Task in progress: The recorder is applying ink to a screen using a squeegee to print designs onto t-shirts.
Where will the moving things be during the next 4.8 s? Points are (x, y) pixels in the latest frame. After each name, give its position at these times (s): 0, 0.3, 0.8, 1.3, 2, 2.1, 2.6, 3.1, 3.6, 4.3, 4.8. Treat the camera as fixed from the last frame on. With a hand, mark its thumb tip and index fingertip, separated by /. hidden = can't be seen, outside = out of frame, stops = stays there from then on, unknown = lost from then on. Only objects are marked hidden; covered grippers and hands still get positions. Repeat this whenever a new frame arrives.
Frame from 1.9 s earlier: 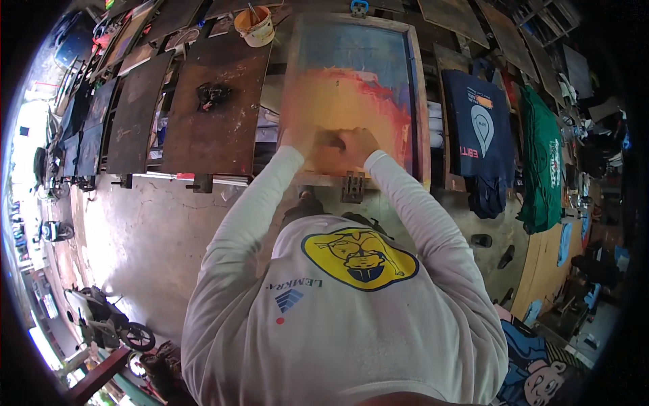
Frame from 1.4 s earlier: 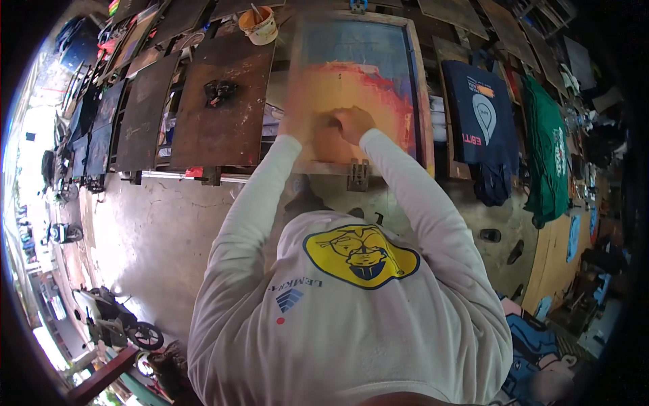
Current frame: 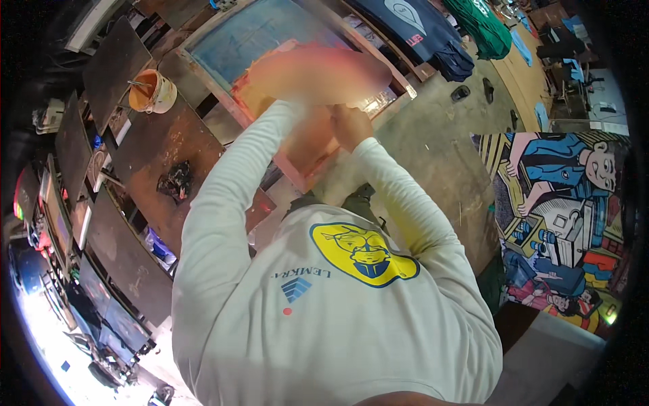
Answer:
wooden squeegee: (327, 115) (303, 127) (333, 94) (309, 117) (364, 88) (359, 90) (298, 114) (323, 98) (317, 104) (294, 131) (287, 125)
left hand: (316, 94)/(324, 90) (302, 116)/(307, 110) (320, 78)/(322, 77) (304, 101)/(308, 99) (356, 81)/(358, 82) (355, 83)/(357, 84) (300, 104)/(296, 104) (314, 83)/(321, 70) (256, 119)/(255, 109) (292, 100)/(289, 91) (279, 152)/(272, 147)
right hand: (333, 114)/(338, 110) (309, 145)/(311, 129) (340, 99)/(343, 95) (317, 126)/(322, 118) (363, 98)/(369, 88) (357, 100)/(363, 90) (303, 119)/(307, 110) (334, 98)/(338, 94) (318, 109)/(324, 101) (296, 141)/(290, 133) (294, 123)/(287, 117)

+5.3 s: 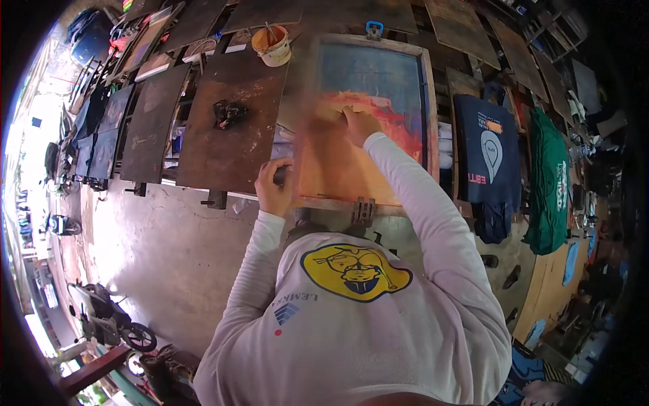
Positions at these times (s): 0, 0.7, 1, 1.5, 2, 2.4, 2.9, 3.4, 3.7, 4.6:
wooden squeegee: (340, 118) (339, 168) (344, 150) (349, 144) (340, 168) (337, 179) (344, 171) (343, 189) (381, 160) (387, 172)
left hand: (286, 167)/(287, 160) (333, 179)/(335, 159) (333, 154)/(342, 135) (338, 148)/(350, 132) (332, 172)/(340, 160) (328, 182)/(333, 165) (328, 164)/(333, 157) (334, 187)/(337, 176) (369, 152)/(375, 151) (386, 157)/(389, 158)
right hand: (351, 128)/(346, 115) (346, 176)/(344, 163) (350, 164)/(348, 142) (355, 156)/(359, 137) (355, 171)/(352, 161) (348, 184)/(346, 169) (355, 176)/(348, 164) (342, 195)/(349, 176) (381, 170)/(385, 162) (380, 181)/(388, 177)

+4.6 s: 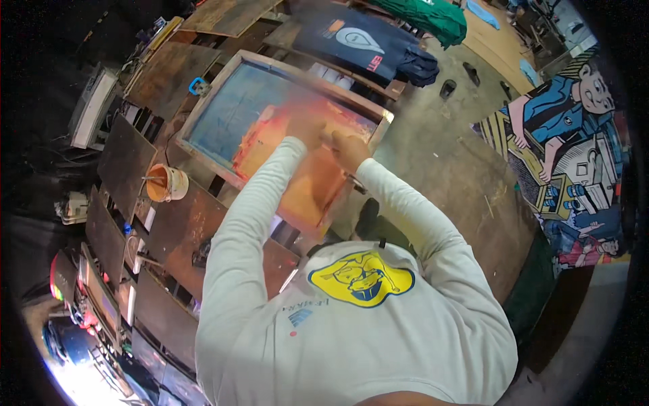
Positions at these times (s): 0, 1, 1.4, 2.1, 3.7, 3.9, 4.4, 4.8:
wooden squeegee: (329, 140) (310, 165) (337, 125) (296, 168) (291, 167) (300, 136) (304, 198) (320, 143)
left hand: (315, 135)/(317, 132) (300, 159)/(301, 155) (328, 122)/(330, 118) (282, 172)/(284, 166) (289, 174)/(278, 162) (295, 146)/(289, 138) (289, 194)/(290, 187) (308, 140)/(311, 134)
right hand: (334, 149)/(334, 141) (320, 174)/(320, 165) (341, 136)/(343, 131) (311, 171)/(306, 163) (305, 164)/(288, 152) (311, 135)/(307, 126) (315, 194)/(312, 188) (326, 150)/(329, 149)

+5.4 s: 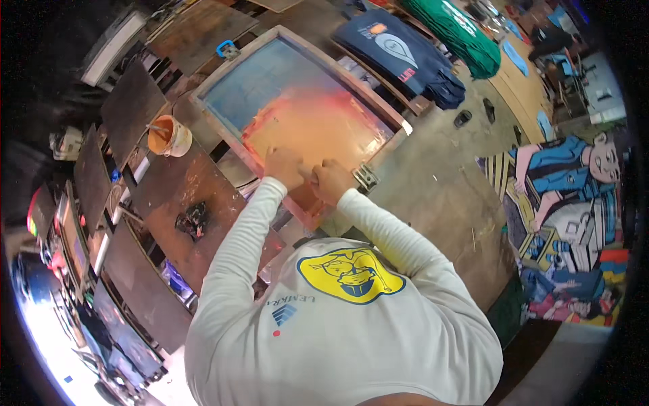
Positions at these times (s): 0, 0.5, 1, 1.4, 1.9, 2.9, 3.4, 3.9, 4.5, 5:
wooden squeegee: (305, 173) (297, 135) (327, 186) (312, 169) (282, 139) (329, 183) (288, 142) (276, 114) (321, 169) (286, 115)
left hand: (298, 171)/(298, 165) (289, 137)/(287, 131) (318, 193)/(312, 188) (322, 177)/(305, 164) (270, 134)/(255, 126) (321, 192)/(313, 184) (280, 143)/(270, 136) (277, 128)/(260, 119) (319, 179)/(302, 177) (296, 124)/(280, 118)
right hand: (315, 181)/(317, 178) (308, 136)/(306, 132) (339, 185)/(334, 176) (331, 170)/(313, 158) (297, 141)/(285, 133) (338, 179)/(336, 173) (299, 136)/(299, 124) (288, 122)/(287, 110) (334, 168)/(333, 153) (302, 125)/(304, 111)

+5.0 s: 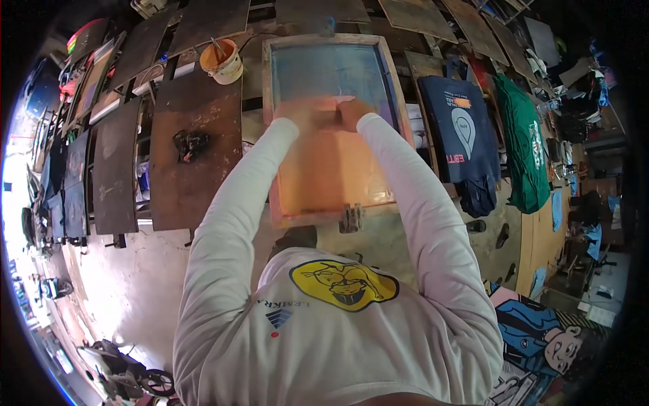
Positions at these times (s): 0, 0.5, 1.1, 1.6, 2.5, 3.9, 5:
wooden squeegee: (324, 115) (328, 163) (341, 134) (340, 164) (322, 168) (365, 161) (296, 145)
left hand: (326, 129)/(317, 113) (313, 166)/(313, 156) (328, 138)/(321, 125) (329, 176)/(322, 165) (311, 165)/(312, 153) (358, 148)/(363, 145) (278, 143)/(275, 137)
right hand: (332, 133)/(343, 122) (339, 173)/(348, 166) (347, 140)/(358, 134) (353, 172)/(357, 160) (325, 180)/(336, 182) (356, 175)/(364, 184) (312, 148)/(317, 145)

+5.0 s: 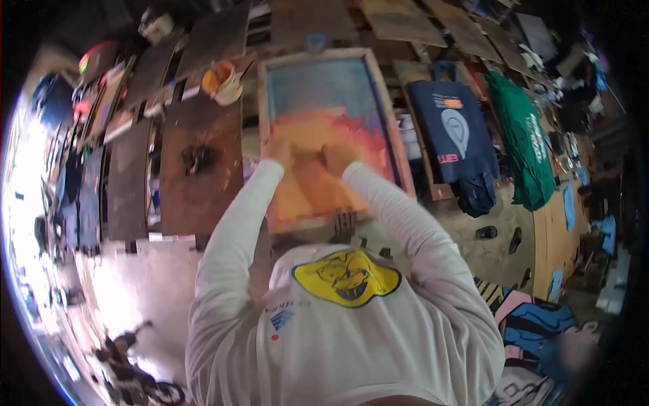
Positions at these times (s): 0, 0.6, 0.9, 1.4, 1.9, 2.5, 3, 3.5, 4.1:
wooden squeegee: (308, 155) (333, 170) (293, 174) (267, 169) (255, 179) (265, 207) (312, 232) (386, 190) (326, 141)
left hand: (293, 153)/(291, 148) (283, 182)/(278, 159) (243, 185)/(241, 169) (215, 173)/(208, 161) (191, 233)/(187, 231) (277, 295)/(266, 297) (225, 337)/(229, 316) (299, 278)/(288, 263) (304, 145)/(307, 131)
right hand: (321, 158)/(327, 156) (326, 197)/(337, 198) (286, 202)/(292, 200) (267, 194)/(276, 193) (273, 196)/(287, 196) (286, 219)/(298, 220) (330, 243)/(323, 238) (388, 217)/(383, 218) (342, 151)/(346, 146)

